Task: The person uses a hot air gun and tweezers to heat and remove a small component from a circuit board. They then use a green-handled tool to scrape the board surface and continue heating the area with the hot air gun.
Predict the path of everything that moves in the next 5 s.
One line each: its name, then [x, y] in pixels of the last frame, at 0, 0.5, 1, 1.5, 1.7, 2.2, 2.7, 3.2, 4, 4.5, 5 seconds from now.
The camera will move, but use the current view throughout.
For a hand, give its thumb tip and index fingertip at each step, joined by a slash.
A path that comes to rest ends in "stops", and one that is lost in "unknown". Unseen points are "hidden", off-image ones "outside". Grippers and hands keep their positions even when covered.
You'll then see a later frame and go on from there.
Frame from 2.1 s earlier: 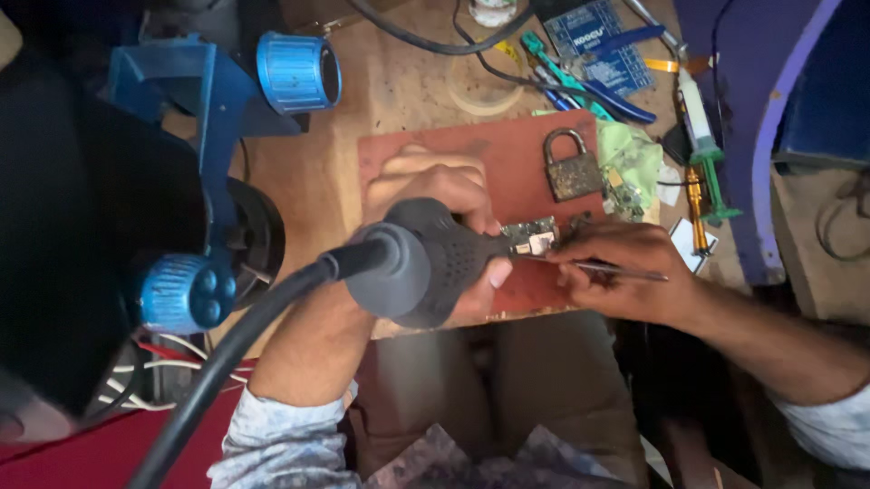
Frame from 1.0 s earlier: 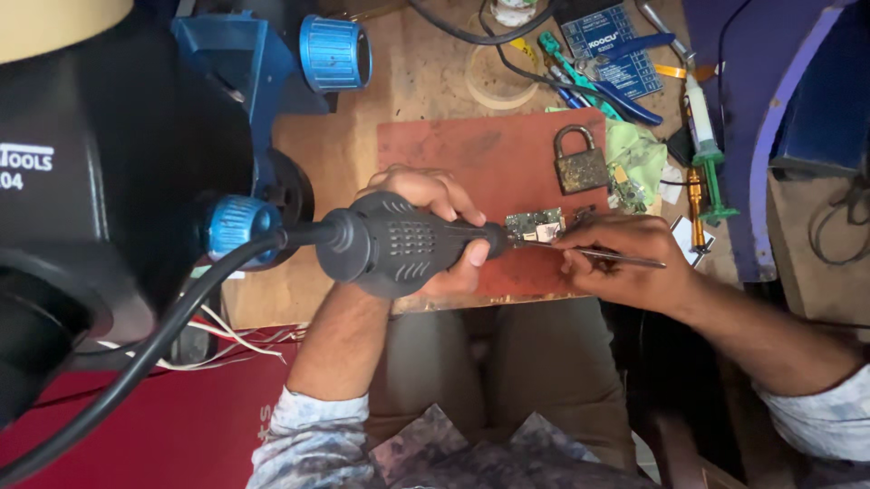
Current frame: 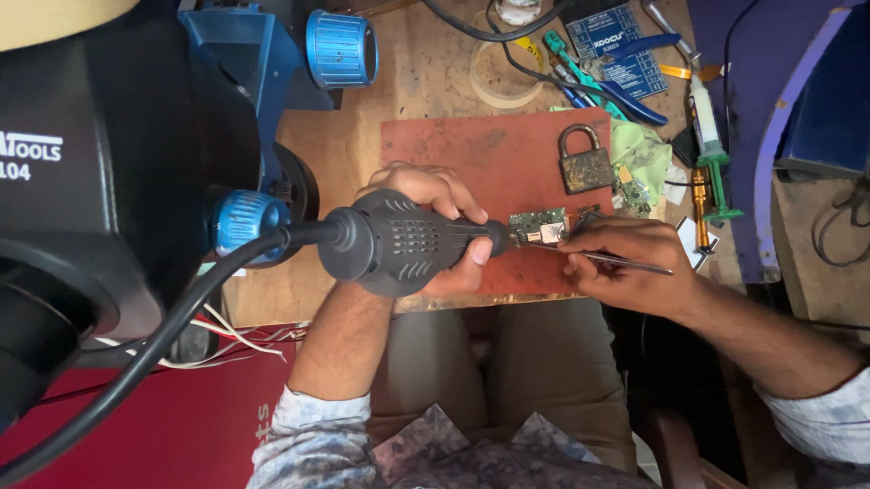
grey hot air gun: [408, 243] [409, 243] [409, 244] [408, 247] [408, 247] [407, 249] [406, 250] [406, 251] [392, 361] [392, 350] [392, 348]
metal tweezers: [604, 258] [601, 259] [601, 260] [603, 259] [602, 258] [604, 257] [604, 257] [619, 254] [783, 192] [667, 253] [615, 298]
left hand: [487, 242]/[449, 205] [491, 242]/[450, 204] [490, 243]/[452, 206] [493, 245]/[455, 207] [495, 244]/[453, 207] [493, 247]/[451, 211] [492, 250]/[449, 212] [494, 250]/[452, 213] [460, 330]/[394, 325] [451, 331]/[398, 319] [446, 333]/[394, 318]
right hand: [572, 259]/[568, 245] [567, 260]/[563, 247] [571, 261]/[565, 246] [573, 260]/[567, 243] [571, 260]/[567, 243] [574, 258]/[568, 241] [572, 259]/[566, 242] [581, 251]/[583, 232] [729, 163]/[750, 146] [635, 242]/[628, 220] [608, 294]/[596, 272]

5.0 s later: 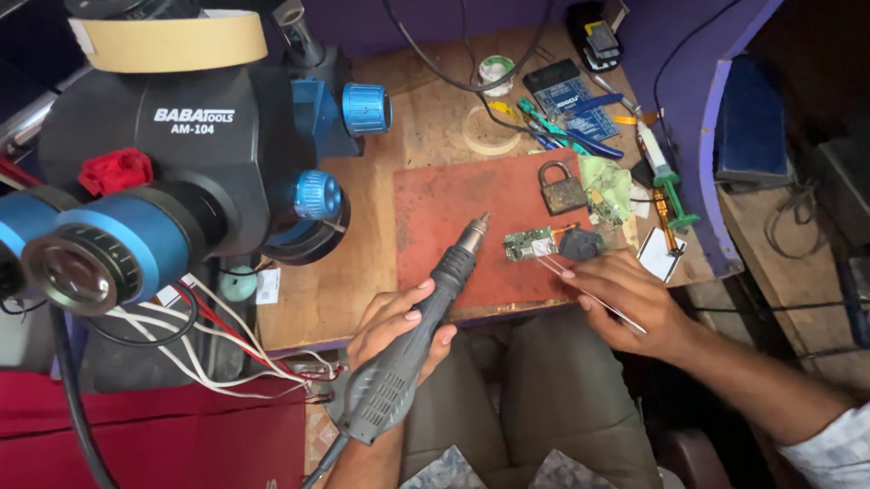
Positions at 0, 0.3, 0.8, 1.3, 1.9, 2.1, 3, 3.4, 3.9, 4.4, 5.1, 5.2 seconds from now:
grey hot air gun: [412, 342] [414, 345] [421, 351] [419, 354] stops
metal tweezers: [593, 295] [589, 297] [579, 301] [576, 303] [583, 296] [577, 291] stops
left hand: [455, 329]/[413, 312] [460, 327]/[418, 311] [469, 328]/[431, 315] [465, 331]/[429, 318] [466, 333]/[431, 321] stops
right hand: [587, 295]/[572, 273] [571, 294]/[565, 269] [570, 304]/[565, 280] [571, 309]/[564, 283] [571, 297]/[564, 274] stops

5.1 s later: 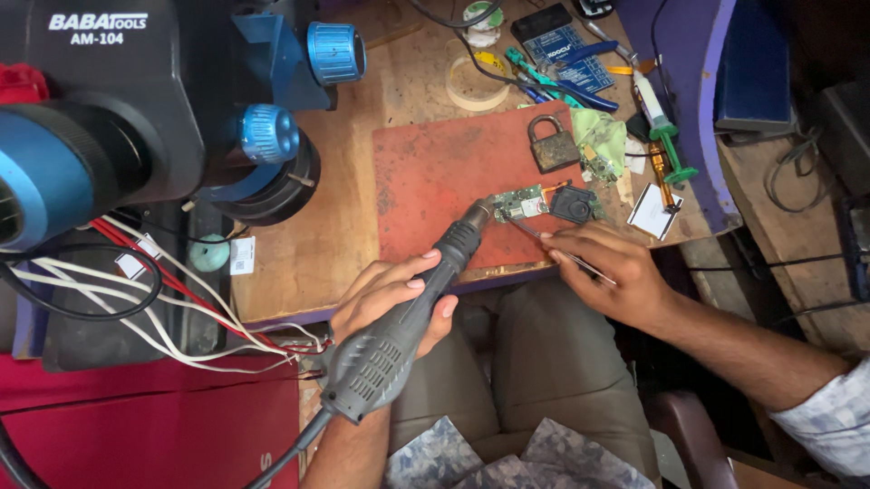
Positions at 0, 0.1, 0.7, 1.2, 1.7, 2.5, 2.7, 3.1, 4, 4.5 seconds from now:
grey hot air gun: [398, 323] [397, 322] [395, 322] [395, 322] [396, 324] [395, 330] [394, 330] [387, 336] [383, 335] [383, 330]
metal tweezers: [563, 253] [563, 253] [563, 251] [562, 250] [560, 252] [590, 135] hidden hidden hidden [566, 149]
small green circuit board: [521, 204] [521, 204] [521, 204] [521, 204] [521, 204] [521, 204] [517, 201] [513, 217] [492, 220] [487, 220]
left hand: [454, 295]/[416, 281] [454, 295]/[415, 280] [452, 295]/[411, 278] [452, 296]/[411, 279] [453, 296]/[411, 282] [448, 301]/[400, 286] [447, 301]/[398, 286] [442, 303]/[392, 288] stops
right hand: [558, 255]/[550, 237] [558, 254]/[549, 236] [560, 253]/[555, 231] [558, 254]/[551, 233] [557, 254]/[550, 238] [569, 188]/[568, 157] [542, 225]/[526, 186] [553, 225]/[516, 198] [538, 189]/[528, 177] [605, 181]/[611, 176]

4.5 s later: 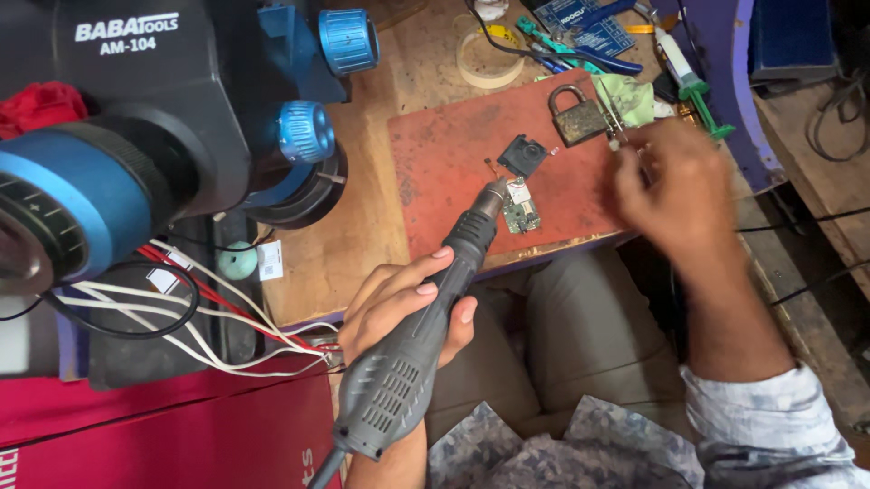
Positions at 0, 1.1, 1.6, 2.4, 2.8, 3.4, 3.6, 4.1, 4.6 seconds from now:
flux syringe with green plunger: [687, 77] [687, 77] [685, 48] [677, 120] [619, 155] [578, 182] [571, 185] [565, 192] [581, 180]
right hand: [629, 155]/[636, 149] [682, 116]/[704, 96] [678, 95]/[670, 73] [752, 99]/[672, 96] [729, 118]/[614, 196] [643, 154]/[568, 224] [621, 166]/[557, 228] [604, 180]/[551, 230] [622, 164]/[562, 224]

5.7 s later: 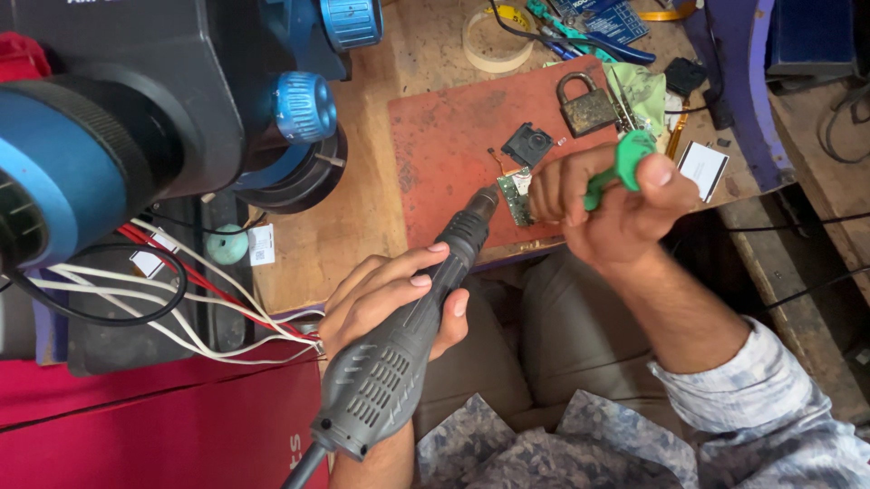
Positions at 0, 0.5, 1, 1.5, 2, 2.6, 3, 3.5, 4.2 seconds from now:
metal tweezers: [623, 103] [623, 103] [623, 103] [623, 103] [623, 103] [623, 103] [705, 119] [631, 140] [556, 130]
rusty padlock: [586, 106] [586, 106] [586, 106] [586, 106] [586, 106] [586, 106] [586, 106] [586, 106] [538, 143]
flux syringe with green plunger: [612, 173] [596, 181] [592, 188] [614, 188] [710, 141] [676, 72] stops
right hand: [661, 166]/[583, 228] [635, 180]/[568, 228] [623, 189]/[566, 235] [653, 190]/[584, 235] [730, 158]/[651, 171] [634, 170]/[661, 157] [694, 126]/[713, 131] [625, 155]/[634, 137] [565, 178]/[534, 127]

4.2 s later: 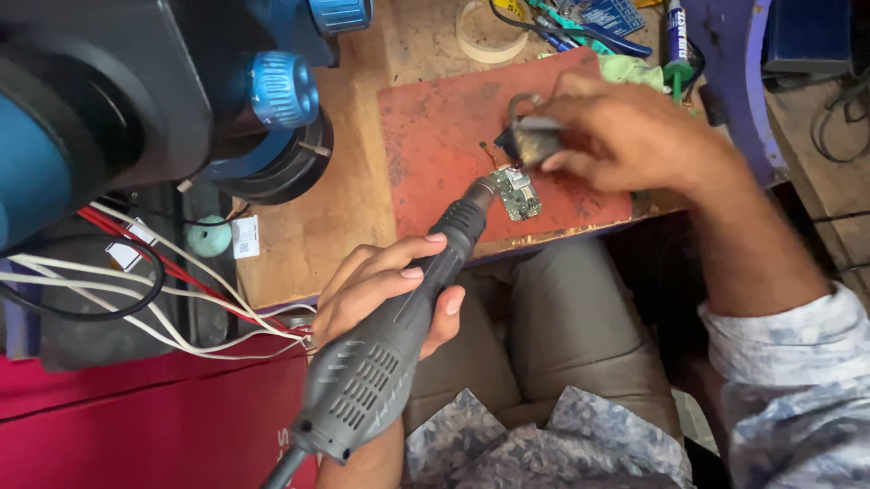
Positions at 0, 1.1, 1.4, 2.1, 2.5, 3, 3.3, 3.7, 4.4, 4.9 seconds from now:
grey hot air gun: [387, 329] [415, 323] [417, 297] [415, 169] [404, 195] [404, 204] [398, 230] [391, 235] [380, 237] [384, 244]
metal tweezers: [551, 124] [576, 279] [568, 292] [575, 302] [601, 309] [622, 281] [633, 274] [630, 268] [605, 267] [590, 260]
rusty padlock: [533, 136] [502, 175] stops
left hand: [463, 279]/[408, 268] [501, 295]/[429, 269] [509, 292]/[441, 230] [518, 205]/[465, 142] [490, 225]/[385, 134] [489, 222]/[356, 138] [489, 239]/[343, 161] [484, 238]/[338, 163] [477, 235]/[337, 164] [480, 239]/[361, 167]
right hand: [559, 172]/[530, 119] [564, 276]/[576, 267] [557, 288]/[566, 282] [547, 282]/[553, 270] [556, 285]/[563, 279] [561, 275]/[575, 271] [576, 268]/[584, 271] [571, 262]/[588, 269] [556, 279]/[567, 268] [548, 276]/[561, 264]

